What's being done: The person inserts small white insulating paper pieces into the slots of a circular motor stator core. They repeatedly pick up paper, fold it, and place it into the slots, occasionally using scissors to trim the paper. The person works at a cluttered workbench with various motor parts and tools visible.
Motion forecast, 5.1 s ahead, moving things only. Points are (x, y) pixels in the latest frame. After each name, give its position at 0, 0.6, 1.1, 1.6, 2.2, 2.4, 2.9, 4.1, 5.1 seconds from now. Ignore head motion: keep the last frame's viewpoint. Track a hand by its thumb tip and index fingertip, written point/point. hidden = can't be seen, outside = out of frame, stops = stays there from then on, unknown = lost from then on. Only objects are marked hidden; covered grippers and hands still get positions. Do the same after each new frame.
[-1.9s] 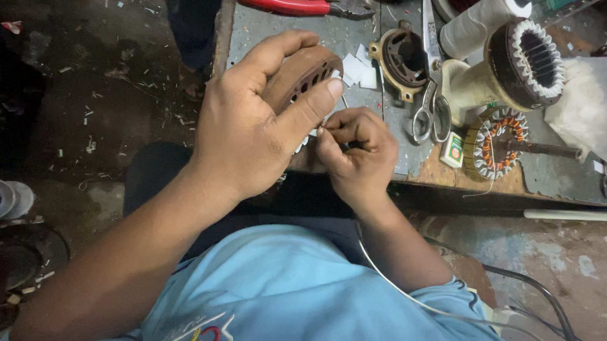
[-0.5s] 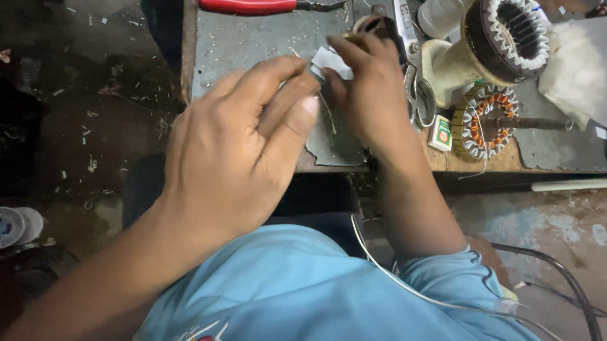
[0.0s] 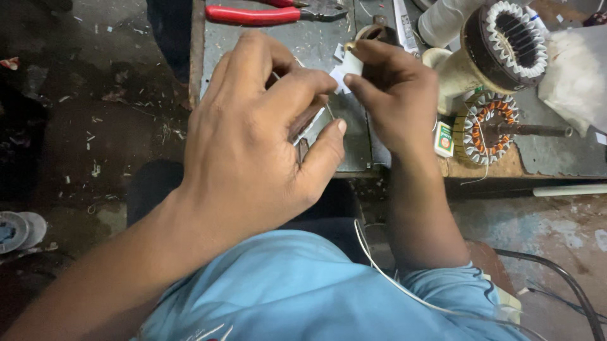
brown slotted stator core: (303, 116) (302, 126) (315, 135) (307, 152) (279, 110) (271, 118) (264, 121) hidden (276, 132)
white insulating paper piece: (353, 64) (367, 74) (388, 124) (378, 133) (304, 152) (286, 162) (273, 157) hidden hidden
left hand: (334, 130)/(325, 90) (337, 130)/(335, 97) (357, 125)/(370, 103) (355, 158)/(358, 141) (285, 106)/(277, 73) (255, 93)/(250, 71) (249, 95)/(238, 69) unknown
right hand: (349, 75)/(359, 45) (362, 87)/(370, 58) (392, 138)/(381, 131) (368, 155)/(372, 152) (314, 156)/(327, 161) (299, 160)/(314, 167) (291, 153)/(305, 160) (301, 179)/(319, 174) (326, 167)/(334, 156)

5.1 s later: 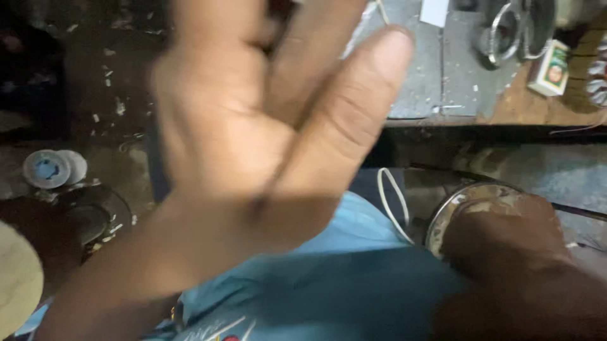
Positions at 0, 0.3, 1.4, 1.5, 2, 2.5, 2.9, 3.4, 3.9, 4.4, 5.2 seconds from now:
brown slotted stator core: (308, 52) (311, 60) (387, 45) (381, 31) (415, 49) (301, 39) (297, 29) (274, 49) (275, 48) (293, 22) (283, 22)
white insulating paper piece: (434, 11) (434, 11) (432, 95) (432, 82) (423, 104) (353, 97) (314, 93) (313, 96) (311, 102) hidden hidden
left hand: (316, 123)/(316, 74) (311, 118)/(311, 60) (354, 106)/(386, 80) (345, 106)/(378, 81) (368, 140)/(399, 132) outside outside outside (291, 12)/outside (321, 37)/outside (317, 27)/outside
right hand: (374, 113)/(388, 96) (424, 52)/(434, 28) (527, 134)/(525, 92) (532, 147)/(536, 109) (459, 142)/(473, 135) (371, 93)/(391, 99) (324, 96)/(343, 107) (315, 113)/(328, 84) (315, 99)/(349, 83) (307, 97)/(364, 27) (359, 64)/outside

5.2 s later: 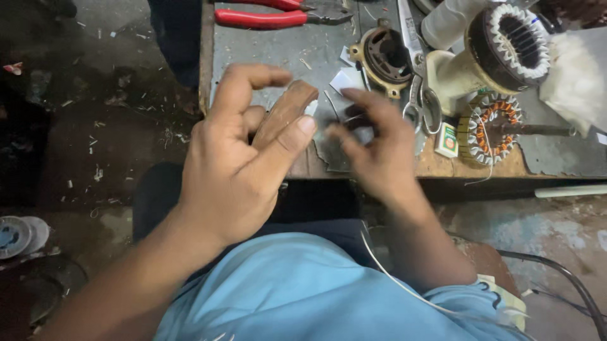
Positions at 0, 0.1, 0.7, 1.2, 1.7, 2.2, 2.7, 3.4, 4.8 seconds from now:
brown slotted stator core: (285, 116) (299, 111) hidden hidden hidden hidden (350, 139) (274, 124) (280, 130)
white insulating paper piece: (341, 81) (341, 81) (355, 95) (368, 96) (393, 145) (384, 133) (372, 133) (313, 151) (302, 152)
left hand: (306, 121)/(283, 72) (309, 123)/(280, 64) (356, 127)/(371, 81) (374, 125)/(403, 91) (392, 141)/(418, 119) (405, 151)/(400, 133) (400, 141)/(386, 136) (276, 83)/(292, 57) (302, 101)/(301, 61)
right hand: (331, 134)/(340, 93) (361, 110)/(363, 78) (353, 107)/(371, 96) (365, 101)/(373, 92) (426, 143)/(401, 115) (402, 157)/(402, 146) (378, 158)/(384, 146) (322, 159)/(335, 163) (299, 159)/(303, 147)

